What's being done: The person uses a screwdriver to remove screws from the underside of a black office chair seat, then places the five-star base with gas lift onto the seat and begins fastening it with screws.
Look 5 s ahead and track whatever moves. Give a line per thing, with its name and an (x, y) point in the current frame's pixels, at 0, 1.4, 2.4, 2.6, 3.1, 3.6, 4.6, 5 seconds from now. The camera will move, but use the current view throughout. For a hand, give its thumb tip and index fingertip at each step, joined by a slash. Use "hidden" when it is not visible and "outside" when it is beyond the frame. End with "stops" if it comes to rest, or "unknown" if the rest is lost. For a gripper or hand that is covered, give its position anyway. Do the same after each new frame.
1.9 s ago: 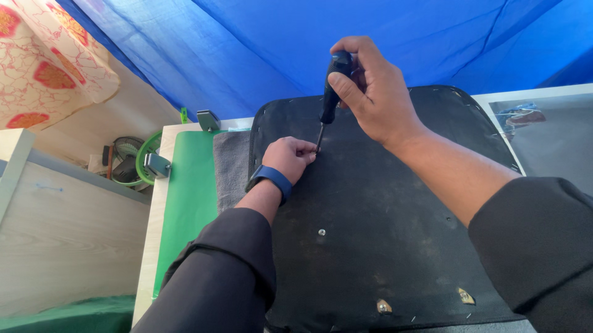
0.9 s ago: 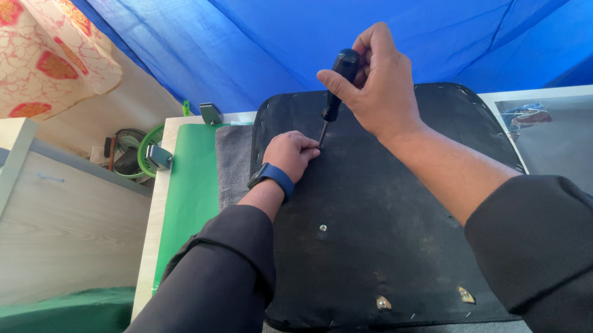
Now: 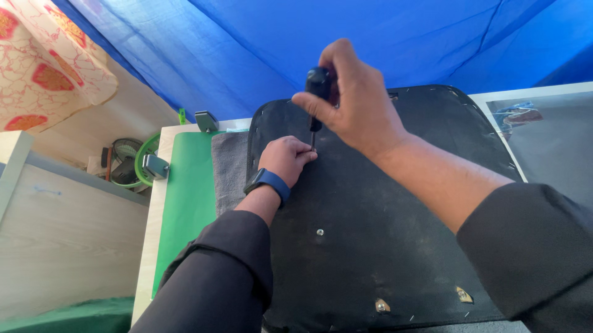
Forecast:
black-handled screwdriver: (317, 107) (305, 110) (311, 104) (312, 103) (310, 101) (313, 104) (314, 97) (304, 103)
small silver screw: (313, 151) (307, 161) (302, 156) (302, 155) (306, 153) (307, 155) (304, 147) (304, 152)
left hand: (315, 155)/(311, 151) (312, 151)/(314, 149) (299, 165)/(303, 147) (303, 161)/(304, 147) (307, 157)/(307, 147) (305, 155)/(305, 145) (303, 150)/(304, 143) (310, 157)/(305, 147)
right hand: (295, 100)/(329, 69) (295, 91)/(286, 68) (308, 77)/(307, 52) (308, 74)/(309, 50) (305, 75)/(302, 47) (305, 80)/(304, 51) (308, 72)/(307, 42) (282, 85)/(313, 59)

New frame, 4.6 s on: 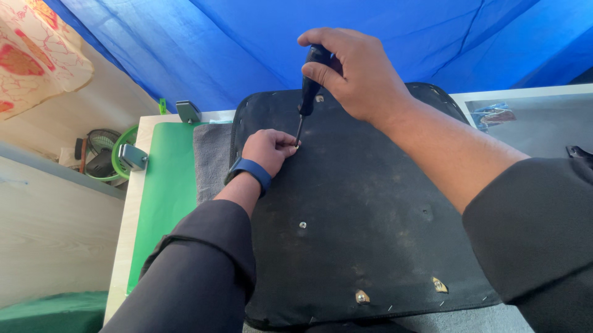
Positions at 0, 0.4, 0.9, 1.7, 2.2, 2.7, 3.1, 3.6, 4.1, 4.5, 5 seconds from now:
black-handled screwdriver: (309, 94) (298, 101) (295, 106) (297, 108) (291, 109) (298, 105) (298, 104) (297, 107) (301, 105) (300, 107) (297, 108)
small silver screw: (296, 145) (296, 150) (295, 153) (293, 157) stops
left hand: (295, 148)/(296, 142) (302, 156)/(297, 146) (297, 148)/(297, 146) (300, 141)/(301, 139) (302, 140)/(303, 135) (305, 151)/(299, 141) (307, 143)/(303, 139) (304, 140)/(301, 138) (303, 139)/(296, 135) stops
right hand: (304, 69)/(303, 39) (277, 82)/(309, 57) (294, 94)/(276, 68) (285, 96)/(309, 59) (292, 93)/(288, 67) (308, 88)/(289, 59) (312, 74)/(286, 55) (294, 87)/(284, 64) (293, 87)/(300, 62) (300, 91)/(296, 65) (295, 97)/(290, 66)

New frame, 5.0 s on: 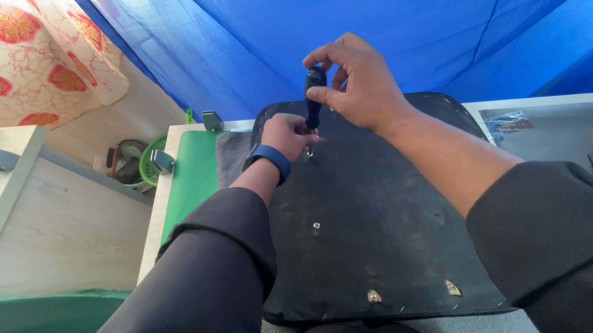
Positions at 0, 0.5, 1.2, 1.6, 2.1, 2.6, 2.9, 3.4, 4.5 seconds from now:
right hand: (313, 95)/(308, 67) (313, 97)/(300, 66) (311, 96)/(299, 63) (308, 94)/(296, 58) (316, 92)/(298, 61) (312, 87)/(323, 61) (318, 90)/(308, 53) (305, 98)/(325, 63) (305, 88)/(296, 63)

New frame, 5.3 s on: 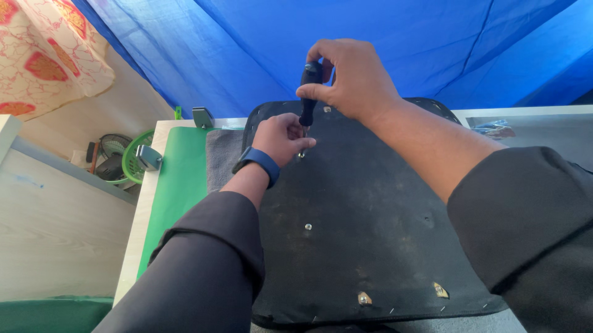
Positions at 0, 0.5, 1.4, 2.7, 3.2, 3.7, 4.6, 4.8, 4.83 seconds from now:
black-handled screwdriver: (308, 106) (301, 107) (310, 113) (312, 109) (312, 108) (299, 105) (297, 100) stops
left hand: (310, 142)/(303, 134) (304, 139)/(307, 134) (309, 142)/(300, 133) (297, 154)/(293, 149) (296, 154)/(293, 150) (301, 155)/(294, 151) (309, 146)/(302, 142) stops
right hand: (298, 93)/(311, 61) (300, 93)/(292, 67) (294, 102)/(316, 77) (317, 93)/(318, 77) (316, 93)/(319, 74) (307, 102)/(290, 61) (293, 90)/(290, 49) (287, 95)/(289, 50) (290, 94)/(286, 47)

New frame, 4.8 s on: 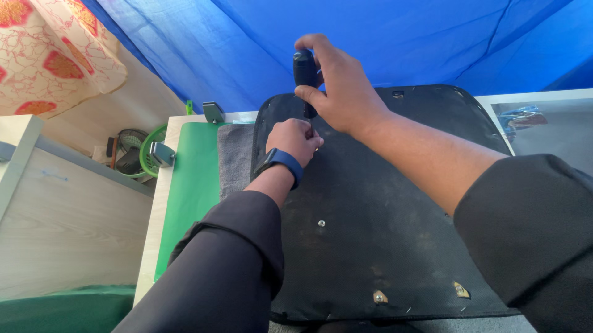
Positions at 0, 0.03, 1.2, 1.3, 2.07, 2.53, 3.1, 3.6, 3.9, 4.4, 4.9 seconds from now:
black-handled screwdriver: (308, 96) (309, 97) (308, 104) (312, 102) (313, 105) (319, 106) (314, 104) (319, 105) (315, 104) (324, 103) (339, 90)
left hand: (319, 140)/(315, 144) (319, 140)/(315, 143) (318, 136)/(318, 134) (324, 138)/(317, 132) (322, 128)/(317, 126) (326, 127)/(313, 111) (328, 118)/(304, 103) (335, 123)/(315, 107) (327, 117)/(312, 106) (327, 119)/(313, 108) (323, 155)/(313, 141)
right hand: (300, 92)/(301, 47) (303, 91)/(298, 44) (301, 91)/(280, 54) (303, 91)/(292, 55) (298, 96)/(313, 58) (303, 90)/(323, 64) (303, 95)/(324, 66) (306, 98)/(324, 66) (318, 98)/(304, 59) (321, 87)/(343, 61) (342, 61)/(356, 48)

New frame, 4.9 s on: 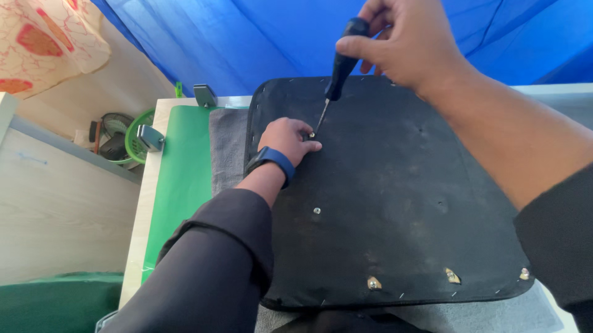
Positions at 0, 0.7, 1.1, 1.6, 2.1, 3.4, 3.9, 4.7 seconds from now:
black-handled screwdriver: (338, 79) (351, 64) (354, 68) (353, 66) (355, 69) (327, 74) stops
left hand: (319, 148)/(309, 132) (313, 141)/(303, 140) (314, 137)/(301, 131) (317, 134)/(301, 134) (323, 129)/(305, 131) (296, 132)/(301, 129) (301, 136)/(305, 128) (300, 137)/(306, 127)
right hand: (343, 47)/(359, 33) (370, 23)/(378, 24) (367, 32)/(379, 27) (368, 33)/(386, 22) (364, 34)/(385, 23) (338, 47)/(341, 23) (337, 52)/(340, 31) (337, 51)/(340, 31)

